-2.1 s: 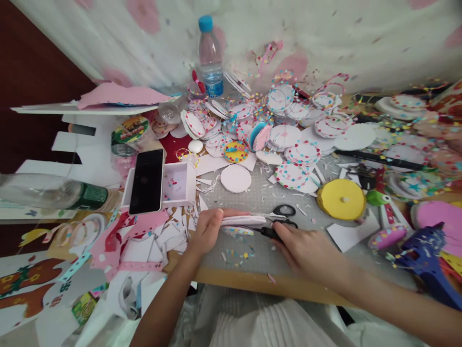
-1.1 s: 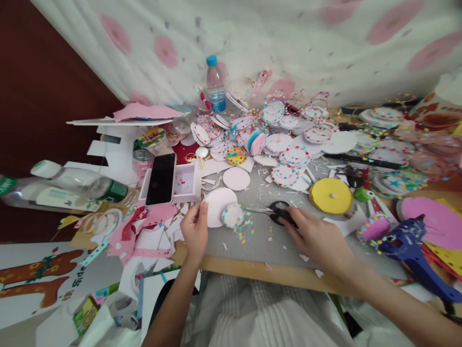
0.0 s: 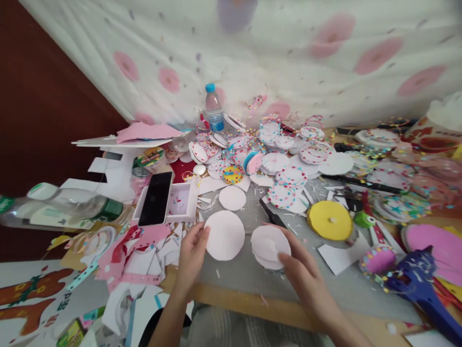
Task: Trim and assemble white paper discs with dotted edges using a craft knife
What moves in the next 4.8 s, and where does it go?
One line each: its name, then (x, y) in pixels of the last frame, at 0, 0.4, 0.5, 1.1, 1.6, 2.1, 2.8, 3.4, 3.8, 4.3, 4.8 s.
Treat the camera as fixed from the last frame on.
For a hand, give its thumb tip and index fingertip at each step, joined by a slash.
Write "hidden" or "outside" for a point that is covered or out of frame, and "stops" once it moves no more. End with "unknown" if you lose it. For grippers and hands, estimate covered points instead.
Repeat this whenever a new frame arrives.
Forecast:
layered paper disc with beaded trim: (270, 247) (272, 240) (270, 244) (255, 250) (246, 240) (260, 244) (256, 263) (254, 260) (253, 260) (257, 261) (261, 257)
left hand: (210, 227)/(211, 221) (251, 242)/(244, 251) (265, 248)/(253, 258) (250, 257)/(249, 264) (242, 245)/(248, 244) (250, 253)/(246, 258) (256, 274)/(247, 276) (245, 270)/(245, 271) (249, 267)/(247, 272) (251, 266)/(245, 275) (254, 263)/(245, 276)
right hand: (278, 250)/(269, 229) (274, 257)/(275, 224) (272, 261)/(273, 228) (259, 261)/(246, 240) (252, 269)/(248, 253) (259, 257)/(253, 244) (257, 276)/(255, 272) (255, 273)/(252, 268) (256, 270)/(254, 272) (259, 269)/(255, 272) (263, 263)/(258, 269)

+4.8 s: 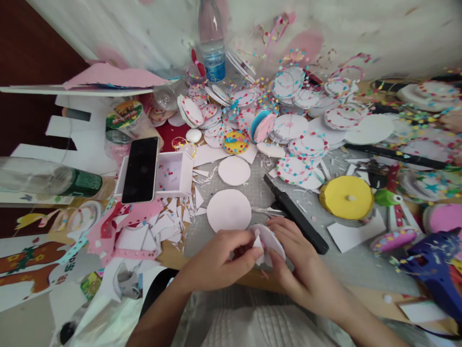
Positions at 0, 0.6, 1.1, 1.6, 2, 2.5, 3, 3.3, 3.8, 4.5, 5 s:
layered paper disc with beaded trim: (269, 244) (267, 242) (260, 247) (275, 262) (269, 258) (277, 247) (277, 233) (253, 236) (238, 240) (248, 253) (244, 249)
small white paper scrap: (258, 243) (257, 245) (256, 252) (145, 271) hidden hidden hidden hidden hidden hidden hidden
left hand: (260, 250)/(249, 263) (260, 244)/(252, 262) (252, 260)/(239, 274) (152, 281)/(148, 301) (130, 309)/(112, 325) (154, 266)/(153, 270) unknown
right hand: (271, 251)/(265, 258) (268, 249)/(261, 254) (263, 253)/(258, 260) (287, 261)/(262, 254) (276, 266)/(258, 254) (280, 258)/(265, 243) (280, 243)/(265, 223) (264, 243)/(245, 224) (278, 244)/(270, 241) (256, 251)/(256, 255) (260, 252)/(252, 246)

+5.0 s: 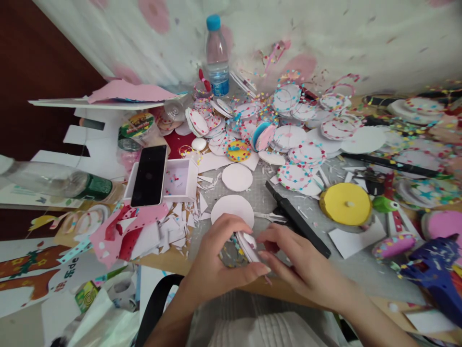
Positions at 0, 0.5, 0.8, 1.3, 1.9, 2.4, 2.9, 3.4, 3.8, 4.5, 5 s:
layered paper disc with beaded trim: (249, 250) (249, 252) (253, 256) (251, 238) (250, 243) (253, 260) (254, 254) (256, 258) (256, 261) (250, 256) (248, 252)
left hand: (268, 270)/(253, 239) (271, 270)/(254, 238) (272, 273)/(257, 241) (258, 252)/(239, 214) (255, 262)/(246, 222) (254, 265)/(253, 230) (254, 247)/(254, 233) (259, 254)/(255, 234) (258, 261)/(256, 236) (247, 274)/(260, 244) (244, 267)/(256, 238)
right hand: (264, 254)/(256, 247) (258, 256)/(251, 245) (259, 253)/(251, 248) (263, 243)/(254, 239) (265, 251)/(266, 265) (263, 262)/(269, 283) (261, 259)/(263, 265) (266, 267)/(264, 271) (263, 271)/(268, 285) (256, 245)/(258, 252) (258, 251)/(258, 255)

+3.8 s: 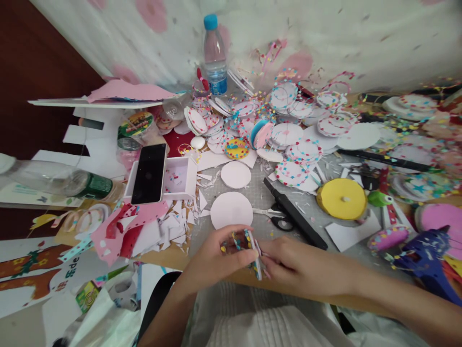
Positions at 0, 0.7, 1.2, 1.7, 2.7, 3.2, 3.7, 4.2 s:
layered paper disc with beaded trim: (254, 254) (248, 249) (247, 246) (254, 254) (245, 255) (252, 257) (240, 241) (244, 254)
left hand: (257, 254)/(254, 231) (246, 267)/(258, 237) (243, 260)/(254, 231) (245, 266)/(264, 241) (243, 267)/(252, 240) (253, 269)/(267, 254) (259, 256)/(241, 214) (250, 263)/(259, 224)
right hand: (261, 264)/(266, 277) (254, 238)/(256, 245) (257, 245)/(257, 249) (256, 247)/(256, 258) (252, 236)/(262, 258) (251, 240)/(253, 260) (253, 248)/(253, 256) (257, 253)/(261, 273)

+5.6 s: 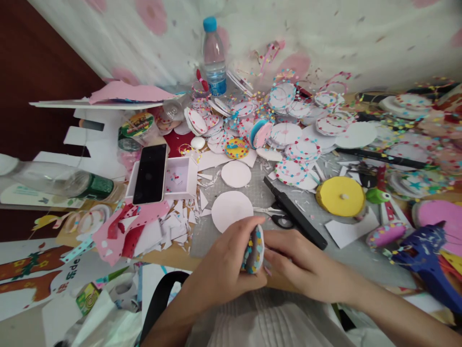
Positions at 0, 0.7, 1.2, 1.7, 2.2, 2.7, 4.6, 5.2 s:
layered paper disc with beaded trim: (255, 251) (259, 253) (261, 258) (262, 259) (255, 256) (251, 244) (225, 215) (235, 197)
black craft knife: (296, 213) (296, 213) (296, 213) (296, 213) (296, 213) (296, 213) (296, 213) (298, 197)
left hand: (255, 266)/(265, 221) (262, 267)/(270, 223) (262, 269)/(273, 228) (269, 272)/(273, 228) (267, 273)/(272, 225) (262, 252)/(275, 228) (209, 201)/(234, 206) (226, 183)/(245, 195)
right hand: (261, 252)/(262, 267) (260, 257)/(268, 276) (264, 263)/(274, 278) (264, 265)/(276, 276) (265, 266)/(280, 277) (266, 259)/(283, 270) (340, 270)/(325, 255) (285, 206)/(282, 200)

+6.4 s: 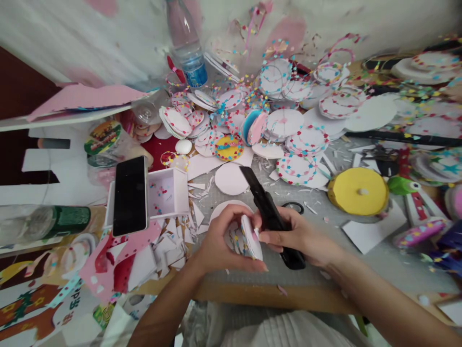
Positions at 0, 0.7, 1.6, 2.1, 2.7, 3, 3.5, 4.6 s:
layered paper disc with beaded trim: (250, 238) (257, 239) (263, 245) (238, 222) (231, 222) (231, 225) (230, 231) (231, 229)
black craft knife: (271, 214) (272, 212) (276, 219) (281, 200) (276, 205) (274, 205) (287, 208) (290, 249)
left hand: (268, 277)/(251, 217) (275, 259)/(256, 219) (278, 264)/(261, 221) (256, 246)/(228, 202) (219, 216)/(243, 200) (224, 219)/(245, 201) (229, 238)/(240, 218) (230, 241)/(232, 229)
right hand: (258, 237)/(258, 229) (257, 231)/(262, 227) (261, 234)/(264, 234) (270, 211)/(269, 215) (272, 216)/(272, 210) (270, 216)/(271, 212) (283, 219)/(280, 222) (299, 266)/(287, 262)

